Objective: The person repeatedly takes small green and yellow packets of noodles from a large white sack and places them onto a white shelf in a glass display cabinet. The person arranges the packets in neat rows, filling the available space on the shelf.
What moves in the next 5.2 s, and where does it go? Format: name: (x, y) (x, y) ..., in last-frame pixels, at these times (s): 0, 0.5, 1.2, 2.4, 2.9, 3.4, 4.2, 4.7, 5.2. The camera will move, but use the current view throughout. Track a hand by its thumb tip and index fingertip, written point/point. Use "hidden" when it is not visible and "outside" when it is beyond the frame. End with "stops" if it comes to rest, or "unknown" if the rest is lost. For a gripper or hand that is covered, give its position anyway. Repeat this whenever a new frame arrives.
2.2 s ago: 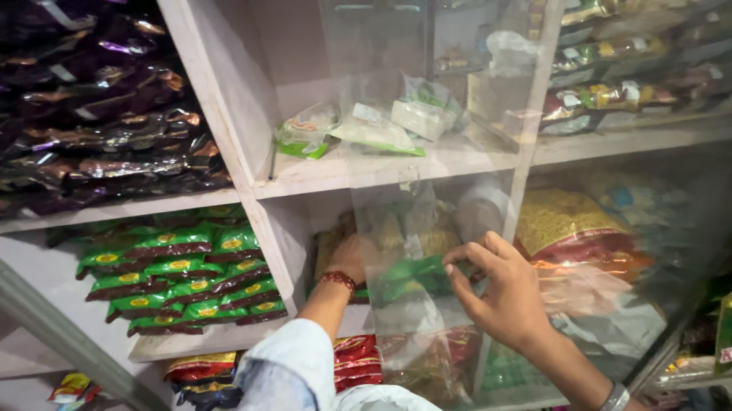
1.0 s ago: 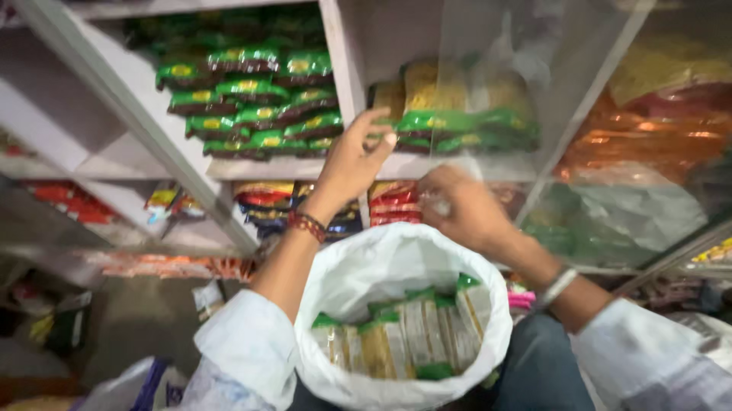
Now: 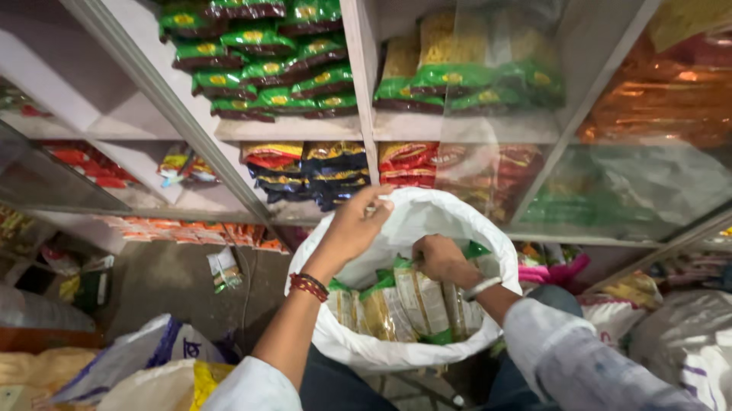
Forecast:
green and yellow noodle packet: (421, 299) (352, 200) (379, 179) (425, 123) (425, 95) (411, 76) (408, 22) outside (430, 6)
left hand: (392, 205)/(391, 193) (311, 174)/(376, 181) (388, 195)/(366, 154) (301, 98)/(338, 108) (407, 111)/(407, 99) (376, 121)/(393, 109) (417, 81)/(406, 92) (456, 53)/outside (458, 78)/outside
right hand: (421, 265)/(420, 261) (383, 212)/(382, 205) (377, 171)/(390, 142) (465, 135)/(441, 137) (435, 148)/(460, 100) (417, 128)/(443, 84) (548, 32)/outside (517, 55)/outside (517, 62)/outside

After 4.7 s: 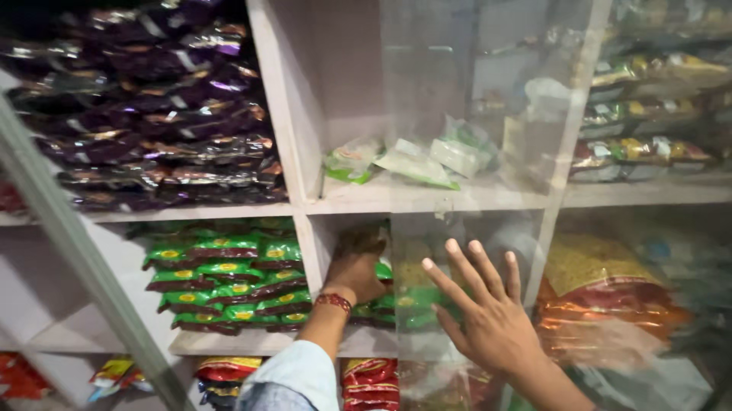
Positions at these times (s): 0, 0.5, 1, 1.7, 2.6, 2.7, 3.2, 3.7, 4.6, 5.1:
green and yellow noodle packet: (368, 253) (372, 266) (358, 268) stops
green and yellow noodle packet: hidden hidden outside outside outside outside outside outside (307, 378) (323, 405)
left hand: (399, 290)/(385, 239) (403, 309)/(398, 248) (358, 344)/(352, 321) outside/(295, 394) (287, 397)/outside (295, 397)/(329, 410) (295, 389)/outside outside/(323, 381) (307, 398)/(300, 367) outside/(301, 404)
right hand: (437, 310)/(431, 264) (438, 315)/(431, 266) (394, 403)/(381, 372) outside outside outside (342, 392)/(348, 364) (344, 336)/(340, 335) (397, 345)/(369, 347) (369, 382)/(366, 382)

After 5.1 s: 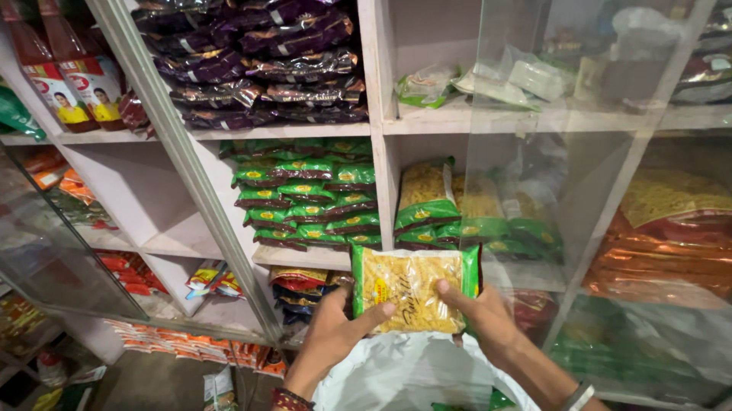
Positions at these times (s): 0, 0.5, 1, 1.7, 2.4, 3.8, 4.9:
green and yellow noodle packet: (414, 289) (392, 269) (411, 294) (415, 294) (426, 299) (435, 219) (521, 215)
left hand: (392, 306)/(380, 298) (360, 267)/(368, 260) (406, 288)/(401, 272) (414, 275)/(400, 252) (393, 258)/(403, 255) (400, 220)/(439, 240) (492, 219)/(482, 218)
right hand: (442, 286)/(435, 289) (433, 279)/(411, 273) (408, 277)/(405, 263) (422, 236)/(409, 243) (460, 226)/(441, 230) (474, 259)/(466, 218) (563, 151)/(549, 112)

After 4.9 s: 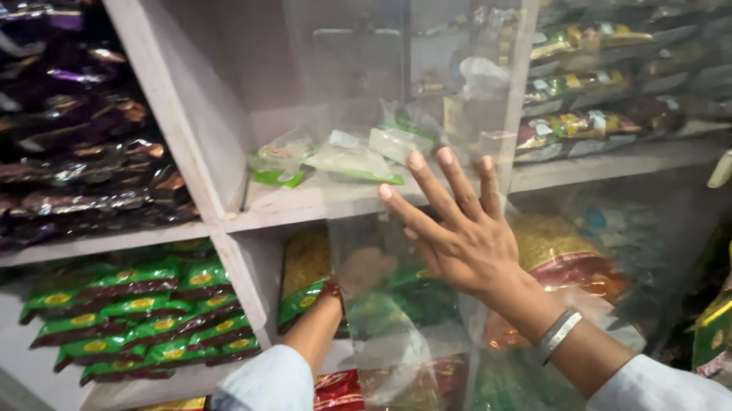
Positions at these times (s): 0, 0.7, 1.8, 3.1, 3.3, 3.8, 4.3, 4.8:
green and yellow noodle packet: (414, 268) (425, 264) (398, 264) stops
left hand: (390, 275)/(382, 276) (397, 283)/(398, 276) outside outside outside outside outside outside
right hand: (413, 222)/(385, 187) (419, 221)/(395, 184) outside outside outside outside outside outside

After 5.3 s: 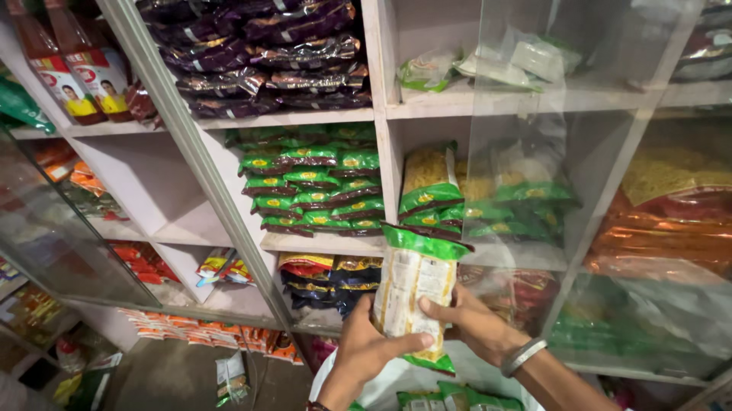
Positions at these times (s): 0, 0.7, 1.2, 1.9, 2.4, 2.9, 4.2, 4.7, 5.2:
green and yellow noodle packet: (416, 297) (404, 282) (386, 267) (407, 271) (402, 277) (408, 251) (400, 292) (391, 264) (418, 253)
left hand: (425, 337)/(399, 296) (408, 299)/(402, 281) (396, 267)/(395, 256) (389, 281)/(389, 265) (378, 275)/(378, 264) (370, 274)/(379, 265) (395, 251)/(394, 243) (400, 271)/(391, 256) (423, 284)/(417, 272)
right hand: (419, 306)/(410, 288) (421, 314)/(414, 296) (423, 342)/(408, 266) (435, 261)/(432, 244) (416, 266)/(418, 239) (418, 253)/(404, 251) (409, 242)/(395, 247) (409, 256)/(414, 272) (442, 250)/(430, 264)

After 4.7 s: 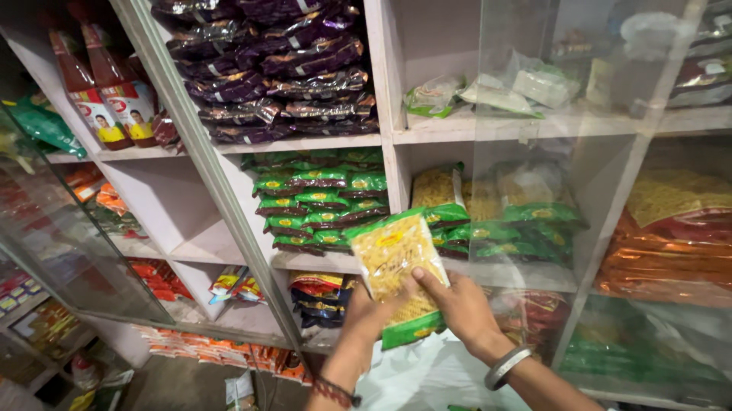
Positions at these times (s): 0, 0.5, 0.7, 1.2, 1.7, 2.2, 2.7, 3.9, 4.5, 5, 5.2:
green and yellow noodle packet: (401, 277) (427, 268) (428, 265) (430, 253) (433, 222) (481, 176) (487, 189) (492, 195) (492, 195) hidden hidden
left hand: (410, 285)/(401, 271) (432, 297)/(426, 286) (411, 275)/(417, 277) (428, 270)/(399, 248) (407, 237)/(439, 251) (464, 175)/(464, 190) (470, 190)/(454, 196) (470, 170)/(465, 165) (469, 280)/(456, 247) (435, 330)/(425, 300) (426, 336)/(417, 310)
right hand: (419, 271)/(424, 287) (451, 265)/(439, 279) (456, 263)/(441, 274) (453, 265)/(461, 282) (481, 264)/(471, 244) (598, 163)/(592, 124) (589, 163)/(581, 129) (595, 169)/(586, 135) (470, 378)/(464, 367) outside outside

